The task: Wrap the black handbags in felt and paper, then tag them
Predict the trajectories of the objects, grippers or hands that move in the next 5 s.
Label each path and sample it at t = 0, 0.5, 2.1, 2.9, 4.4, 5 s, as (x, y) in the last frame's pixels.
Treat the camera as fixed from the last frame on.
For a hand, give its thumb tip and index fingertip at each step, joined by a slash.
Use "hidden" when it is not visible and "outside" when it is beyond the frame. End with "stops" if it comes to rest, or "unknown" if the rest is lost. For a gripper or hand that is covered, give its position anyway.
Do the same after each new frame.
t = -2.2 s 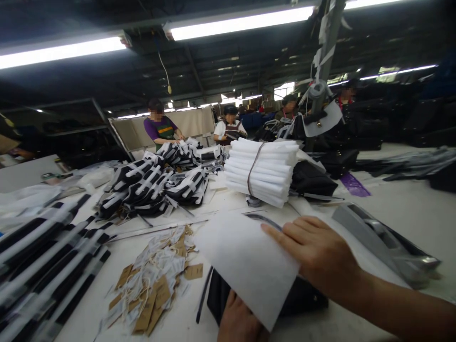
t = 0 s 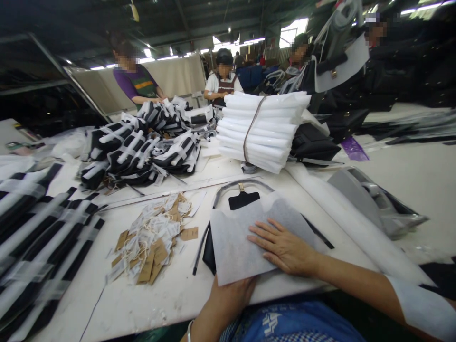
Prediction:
black handbag: (253, 237) (251, 236) (256, 229) (256, 229) (256, 229) (248, 215)
thin white felt sheet: (256, 237) (260, 234) (255, 233) (258, 231) (255, 223) (251, 209)
left hand: (255, 276)/(262, 258) (256, 277)/(262, 260) (255, 245)/(255, 236) (258, 254)/(256, 236) (237, 245)/(242, 231) (238, 216)/(236, 213)

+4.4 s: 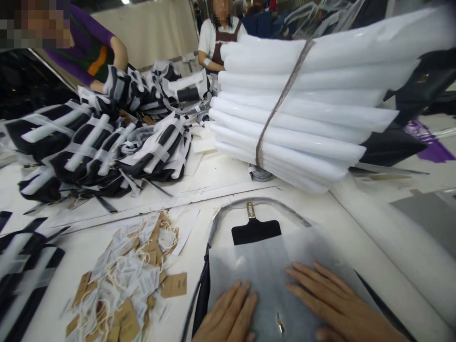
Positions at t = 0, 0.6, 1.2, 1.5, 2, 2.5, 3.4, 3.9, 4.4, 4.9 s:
black handbag: (274, 290) (267, 289) (268, 289) (273, 292) (280, 309) (280, 309) (278, 314) stops
thin white felt sheet: (278, 294) (283, 312) (278, 304) (284, 303) (292, 322) (295, 318) outside stops
left hand: (246, 326)/(253, 297) (251, 304)/(245, 279) (247, 270)/(251, 255) (270, 302)/(272, 280) outside/(284, 299) outside/(285, 301) outside/(285, 312) outside/(278, 322) outside outside
right hand: (311, 329)/(287, 288) (311, 280)/(291, 263) (295, 256)/(269, 244) (295, 258)/(269, 246) (292, 283)/(277, 255) (290, 282)/(276, 248) (297, 326)/(270, 310) (300, 331)/(271, 318) (299, 325)/(267, 310) (286, 337)/(268, 308)

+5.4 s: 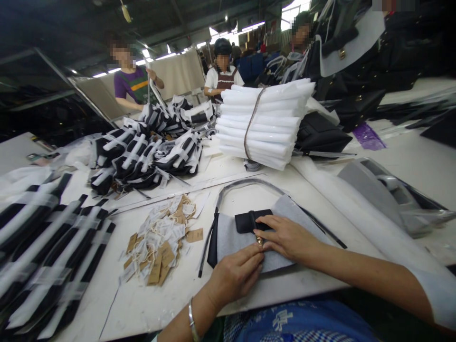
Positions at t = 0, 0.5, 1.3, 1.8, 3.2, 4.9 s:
left hand: (258, 269)/(267, 256) (254, 271)/(267, 257) (253, 271)/(263, 258) (256, 270)/(267, 255) (267, 268)/(269, 252) unknown
right hand: (265, 244)/(255, 233) (262, 244)/(253, 234) (263, 248)/(255, 239) (265, 248)/(256, 240) (260, 240)/(261, 244) (204, 171)/(202, 166)

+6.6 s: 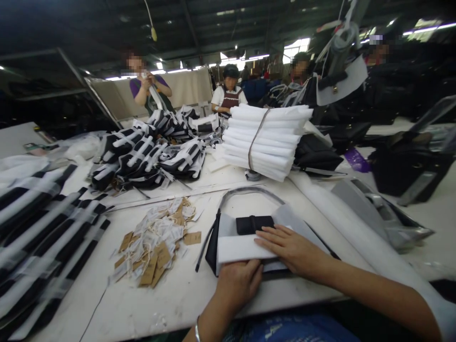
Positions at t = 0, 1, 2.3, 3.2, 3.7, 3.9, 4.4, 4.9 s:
black handbag: (258, 237) (258, 237) (258, 237) (263, 239) (269, 240) (268, 239) (267, 239) (270, 232)
thin white felt sheet: (278, 220) (278, 220) (278, 220) (305, 222) (305, 226) (300, 222) (289, 223) (289, 211)
white rectangular foam pad: (253, 248) (258, 244) (266, 244) (263, 244) (266, 241) (265, 241) (268, 244) (269, 243)
long white foam strip: hidden hidden hidden (315, 252) (277, 271) (282, 271) hidden hidden
left hand: (258, 269)/(259, 267) (277, 273)/(276, 247) (267, 264)/(265, 241) (263, 263)/(268, 241) (269, 266)/(269, 240) (263, 268)/(271, 241) (269, 267)/(279, 248) (275, 261)/(286, 247)
right hand: (283, 252)/(255, 242) (278, 270)/(261, 247) unknown

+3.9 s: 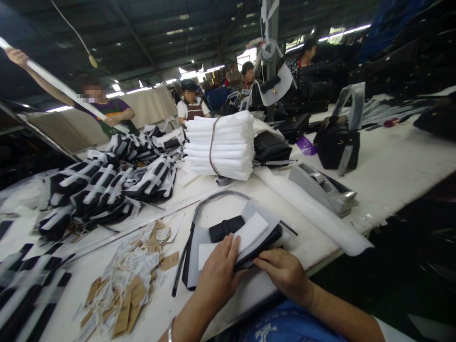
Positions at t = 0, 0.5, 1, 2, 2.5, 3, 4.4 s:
thin white felt sheet: (248, 217) (245, 220) (244, 207) stops
white rectangular foam pad: (234, 242) (238, 244) (238, 244) (221, 247) (221, 243) stops
long white foam strip: (255, 265) hidden hidden (271, 232) (268, 236) stops
translucent paper strip: hidden hidden hidden hidden hidden (328, 218) (305, 209)
left hand: (239, 268)/(240, 239) (243, 265)/(249, 244) (248, 258)/(255, 241) (245, 259)/(239, 238) (232, 254)/(240, 237) stops
right hand: (265, 263)/(254, 263) (278, 245)/(261, 242) (293, 251)/(281, 240) (267, 235)/(261, 231) (334, 210)/(333, 210) (325, 213)/(327, 217) (300, 207)/(287, 204)

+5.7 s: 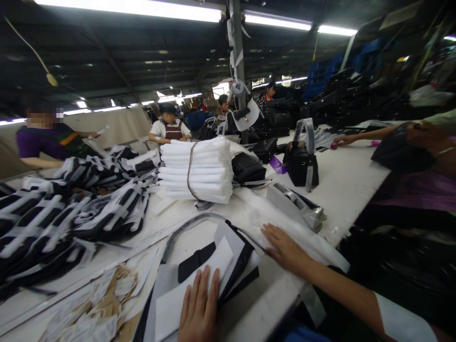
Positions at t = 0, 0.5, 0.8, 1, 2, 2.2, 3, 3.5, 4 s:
black handbag: (203, 278) (191, 269) (193, 273) (198, 268) (199, 288) (199, 288) stops
thin white felt sheet: (221, 236) (161, 283) (203, 233) (210, 230) (219, 259) (216, 256) (212, 252) stops
white rectangular foam pad: (196, 289) (163, 298) (180, 281) (187, 279) (206, 297) (202, 297) (201, 298) (198, 291) (199, 283)
long white foam strip: (251, 265) (211, 252) (227, 251) (236, 254) hidden hidden hidden hidden hidden
translucent paper strip: (289, 261) (249, 279) (246, 304) (249, 316) (205, 238) (206, 243) (227, 258) (251, 309) (235, 270)
left hand: (212, 298)/(215, 275) (191, 287)/(179, 263) (197, 292)/(197, 263) (198, 296)/(205, 265) (222, 294)/(222, 291) (219, 306)/(223, 290) (216, 309)/(222, 286) (212, 302)/(222, 275) (211, 299)/(223, 265)
right hand: (265, 246)/(260, 231) (242, 281)/(235, 255) (220, 277)/(214, 258) (231, 274)/(224, 280) (204, 244)/(208, 243) (199, 240)/(201, 240) (222, 265)/(210, 235) (249, 281)/(228, 291) (266, 288)/(256, 284)

